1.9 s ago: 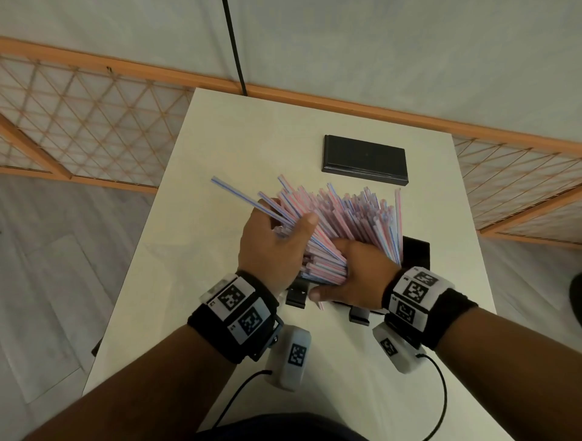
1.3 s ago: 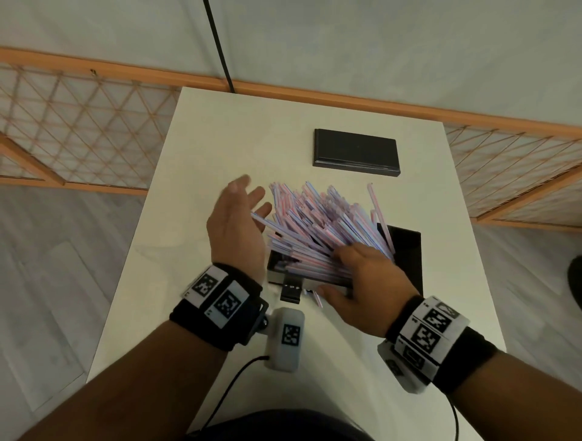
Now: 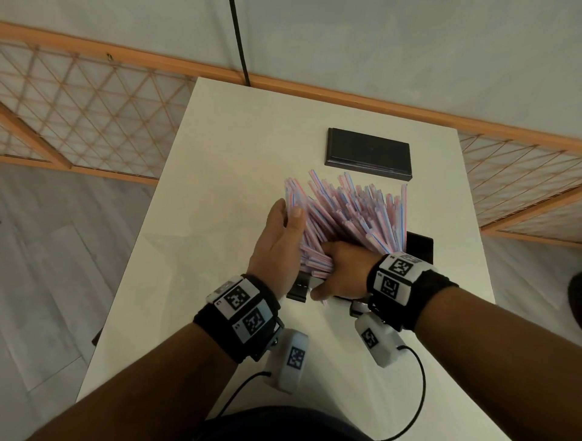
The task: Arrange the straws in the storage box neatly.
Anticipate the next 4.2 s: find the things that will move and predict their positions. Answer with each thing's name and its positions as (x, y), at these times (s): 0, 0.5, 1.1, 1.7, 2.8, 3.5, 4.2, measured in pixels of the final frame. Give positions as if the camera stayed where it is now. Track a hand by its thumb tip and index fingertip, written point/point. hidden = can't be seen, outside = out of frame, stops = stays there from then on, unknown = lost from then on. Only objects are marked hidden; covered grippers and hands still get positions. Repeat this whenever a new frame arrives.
bunch of pink and blue striped straws: (344, 223) (343, 222) (338, 237) (342, 233) (342, 220) (340, 228) (344, 244)
left hand: (304, 197)/(298, 195) (337, 222)/(287, 196) (300, 193)/(282, 193) (302, 193)/(279, 193) (305, 208)/(280, 189) (305, 203)/(305, 203) (291, 201)/(300, 207)
right hand: (309, 297)/(313, 265) (304, 295)/(302, 247) (345, 301)/(349, 277) (306, 284)/(321, 265) (298, 296)/(295, 252) (291, 280)/(310, 248) (360, 281)/(409, 231)

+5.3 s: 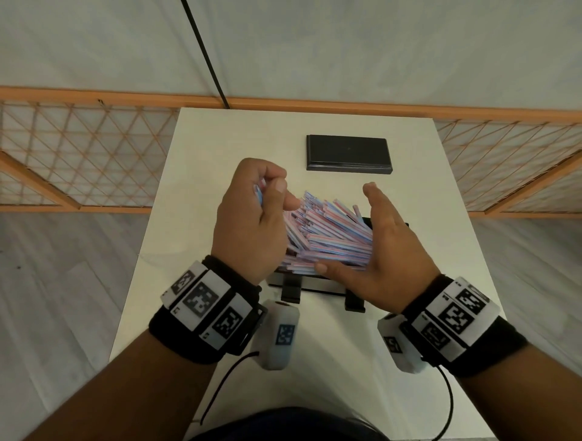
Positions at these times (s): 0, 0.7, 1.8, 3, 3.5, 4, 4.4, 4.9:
bunch of pink and blue striped straws: (326, 236) (304, 261) (314, 232) (314, 240) (312, 234) (317, 233) (316, 230) (319, 229)
left hand: (276, 176)/(281, 174) (313, 75)/(327, 75) (265, 205)/(275, 183) (287, 150)/(278, 162) (240, 169)/(236, 181) (263, 195)/(263, 236) (266, 194)/(282, 232) (270, 193)/(274, 234)
right hand: (316, 265)/(363, 184) (277, 196)/(283, 165) (303, 268)/(330, 256) (330, 220)/(325, 199) (336, 260)/(349, 249) (320, 273)/(341, 268) (307, 267)/(326, 266) (294, 274)/(310, 272)

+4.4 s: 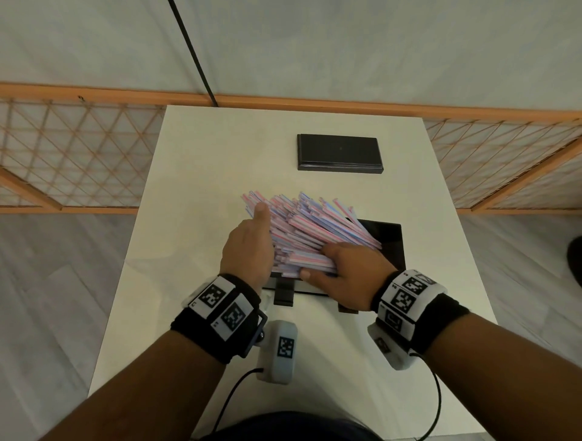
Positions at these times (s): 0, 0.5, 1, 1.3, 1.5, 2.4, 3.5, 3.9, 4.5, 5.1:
left hand: (257, 197)/(275, 235) (262, 196)/(266, 238) (259, 202)/(266, 228) (272, 201)/(279, 223) (255, 198)/(279, 217) (247, 191)/(260, 205) (246, 202)/(265, 218) (275, 202)/(260, 219) (272, 206)/(271, 226) (278, 208)/(272, 231)
right hand: (300, 271)/(319, 269) (287, 278)/(303, 275) (270, 282)/(295, 277) (280, 274)/(308, 263) (283, 277)/(309, 260) (286, 262)/(303, 265) (302, 268)/(322, 270) (298, 266)/(316, 261) (289, 276)/(314, 270) (285, 278)/(306, 269)

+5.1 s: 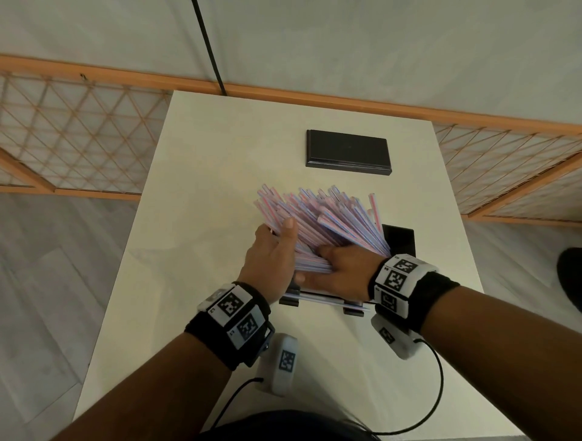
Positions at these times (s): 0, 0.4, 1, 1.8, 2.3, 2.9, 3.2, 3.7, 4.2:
bunch of pink and blue striped straws: (322, 227) (329, 226) (322, 241) (310, 237) (320, 240) (333, 249) (333, 249) (333, 249) (323, 242)
single striped straw: (320, 301) (320, 301) (320, 301) (320, 301) (320, 301) (322, 301) (317, 302) (345, 276) hidden
left hand: (295, 206)/(282, 228) (290, 230)/(286, 243) (301, 238)/(288, 231) (282, 189)/(291, 206) (310, 213)/(268, 214) (276, 193)/(275, 214) (251, 200)/(260, 217) (240, 191)/(255, 197) (296, 209)/(283, 219)
right hand: (295, 278)/(314, 269) (302, 274)/(318, 258) (367, 268)/(388, 255) (335, 238)/(337, 222) (338, 256)/(348, 230) (332, 312)/(332, 312) (350, 350)/(347, 338) (386, 326)/(386, 313) (360, 267)/(365, 262)

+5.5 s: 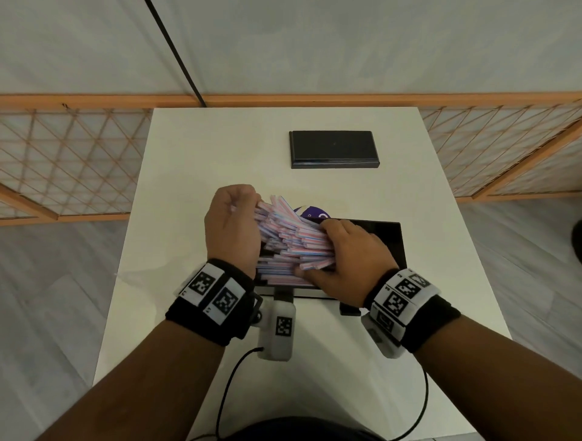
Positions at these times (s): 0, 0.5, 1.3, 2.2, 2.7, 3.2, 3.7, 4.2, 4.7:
bunch of pink and blue striped straws: (296, 242) (292, 241) (288, 247) (290, 250) (290, 242) (291, 245) (293, 250) (289, 252) (286, 252)
left hand: (256, 186)/(257, 190) (252, 191)/(254, 195) (245, 191)/(252, 194) (240, 214)/(260, 204) (232, 201)/(249, 199) (227, 200)/(249, 199) (234, 208)/(252, 216) (230, 212)/(237, 202) (230, 218)/(236, 209)
right hand: (297, 270)/(318, 235) (279, 265)/(290, 219) (277, 273)/(286, 221) (275, 270)/(291, 238) (283, 270)/(298, 227) (287, 275)/(305, 249) (293, 279)/(313, 247) (282, 279)/(306, 250) (286, 282)/(308, 266)

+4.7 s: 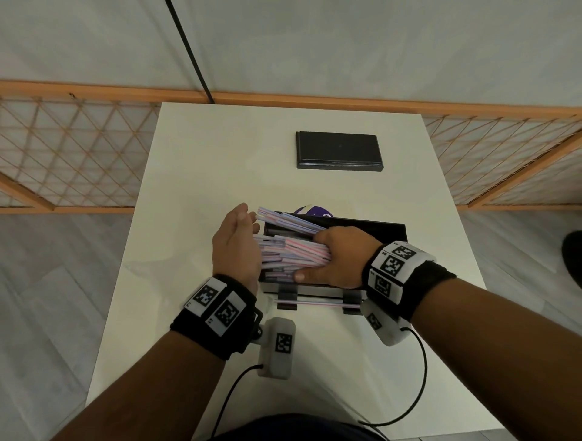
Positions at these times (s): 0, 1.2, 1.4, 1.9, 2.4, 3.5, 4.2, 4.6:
bunch of pink and blue striped straws: (296, 247) (295, 248) (296, 242) (302, 246) (302, 247) (307, 253) (313, 252) (329, 256)
left hand: (241, 212)/(247, 204) (240, 218)/(248, 204) (245, 199)/(249, 191) (264, 214)/(260, 227) (262, 207)/(264, 227) (266, 205)/(268, 199) (296, 209)/(276, 189) (286, 208)/(286, 199)
right hand: (294, 276)/(315, 263) (300, 275)/(308, 250) (302, 263)/(309, 242) (305, 266)/(318, 238) (315, 247)/(323, 239) (306, 261)/(325, 238) (302, 269)/(318, 235) (344, 284)/(353, 286)

